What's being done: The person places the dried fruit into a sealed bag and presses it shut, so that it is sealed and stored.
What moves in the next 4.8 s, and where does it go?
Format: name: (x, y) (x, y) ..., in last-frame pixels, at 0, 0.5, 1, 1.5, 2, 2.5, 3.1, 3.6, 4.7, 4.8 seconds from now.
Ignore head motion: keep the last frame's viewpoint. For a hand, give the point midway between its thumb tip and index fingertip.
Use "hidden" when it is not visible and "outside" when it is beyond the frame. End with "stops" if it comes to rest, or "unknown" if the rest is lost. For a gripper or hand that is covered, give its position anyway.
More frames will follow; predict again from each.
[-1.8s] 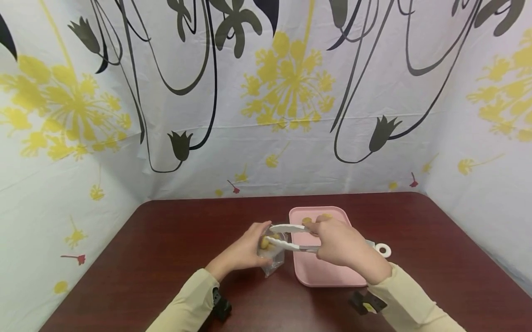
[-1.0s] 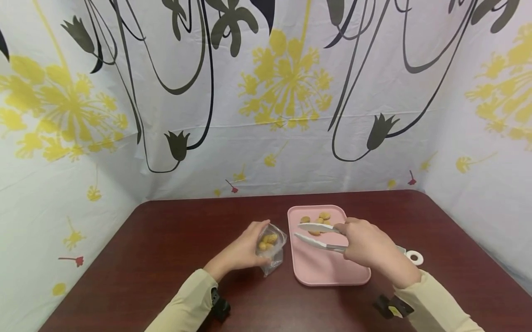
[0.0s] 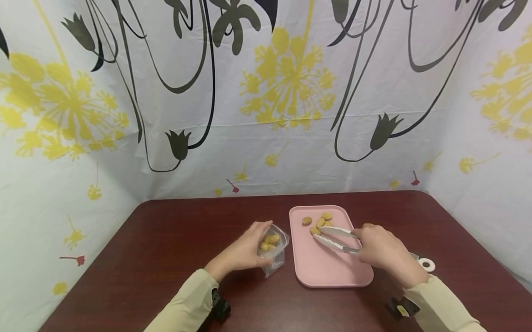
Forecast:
white and steel tongs: (358, 243) (357, 244) (351, 244) (347, 241) (331, 241) (320, 241) (333, 239) (348, 242) (368, 241) (368, 241)
yellow dried fruit: (315, 231) (315, 231) (307, 230) (299, 226) (282, 230) (270, 236) (272, 241) (272, 240) hidden hidden
right hand: (361, 245) (359, 245) (355, 246) (349, 243) (334, 241) (324, 242) (334, 241) (350, 243) (373, 244) (374, 244)

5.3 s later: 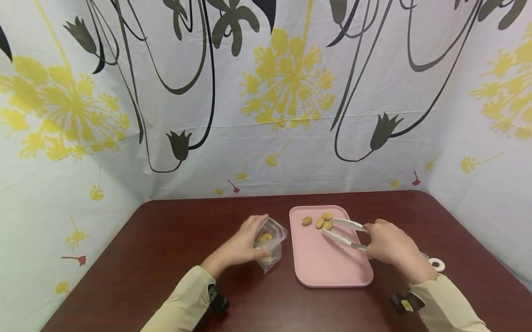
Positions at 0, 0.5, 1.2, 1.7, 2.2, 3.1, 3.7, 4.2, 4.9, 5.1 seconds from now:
white and steel tongs: (367, 239) (365, 239) (371, 241) (364, 239) (349, 237) (319, 232) (339, 234) (351, 235) (361, 234) (361, 234)
yellow dried fruit: (328, 225) (328, 225) (329, 225) (318, 223) (296, 222) (266, 233) stops
right hand: (373, 244) (372, 244) (374, 245) (366, 241) (347, 238) (319, 237) (335, 237) (351, 238) (363, 237) (362, 238)

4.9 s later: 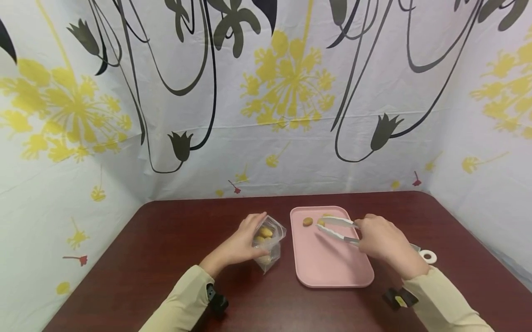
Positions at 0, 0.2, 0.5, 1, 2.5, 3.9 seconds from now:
white and steel tongs: (362, 234) (361, 234) (358, 234) (357, 234) (341, 233) (340, 232)
yellow dried fruit: (322, 223) (322, 223) (322, 223) (322, 222) (289, 220) (266, 233)
right hand: (364, 237) (363, 238) (362, 238) (362, 238) (340, 231) (338, 231)

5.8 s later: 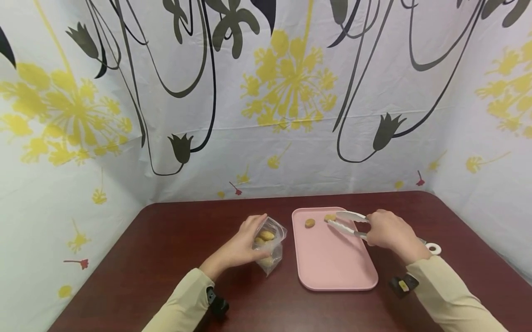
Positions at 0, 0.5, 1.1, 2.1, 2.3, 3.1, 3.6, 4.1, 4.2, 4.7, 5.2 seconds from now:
white and steel tongs: (371, 230) (368, 228) (370, 230) (353, 229) (348, 230) (316, 236) (332, 233) (344, 236) stops
yellow dried fruit: (330, 218) (331, 217) (334, 219) (311, 219) (302, 220) (269, 233) (268, 237) stops
right hand: (374, 235) (372, 235) (373, 237) (355, 234) (348, 236) (319, 242) (328, 237) (342, 238) (344, 239) (352, 240) (352, 238)

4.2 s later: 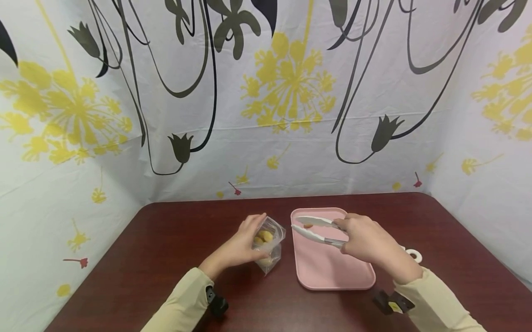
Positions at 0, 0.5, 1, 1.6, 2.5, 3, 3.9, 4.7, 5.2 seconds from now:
white and steel tongs: (344, 235) (348, 237) (346, 234) (347, 235) (354, 237) (348, 234) (327, 235) (317, 237) (325, 235)
brownish-yellow dried fruit: (308, 225) (308, 225) (309, 222) (316, 223) (317, 223) (308, 219) (278, 222) (267, 228) (269, 236)
right hand: (343, 239) (351, 240) (351, 238) (350, 234) (356, 237) (350, 235) (328, 236) (316, 239) (324, 235)

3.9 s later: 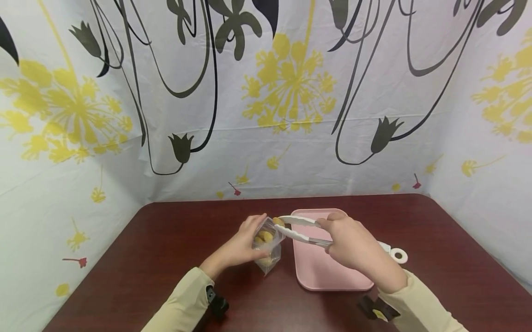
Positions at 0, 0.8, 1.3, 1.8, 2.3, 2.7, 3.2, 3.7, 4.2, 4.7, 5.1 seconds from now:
white and steel tongs: (327, 235) (317, 237) (325, 235) (347, 240) (366, 248) (379, 248) (388, 245) stops
brownish-yellow dried fruit: (278, 222) (267, 228) (269, 236) stops
right hand: (328, 236) (316, 239) (324, 235) (344, 242) (367, 245) (380, 246) (390, 243) (389, 239) (386, 236) (384, 234) (383, 223)

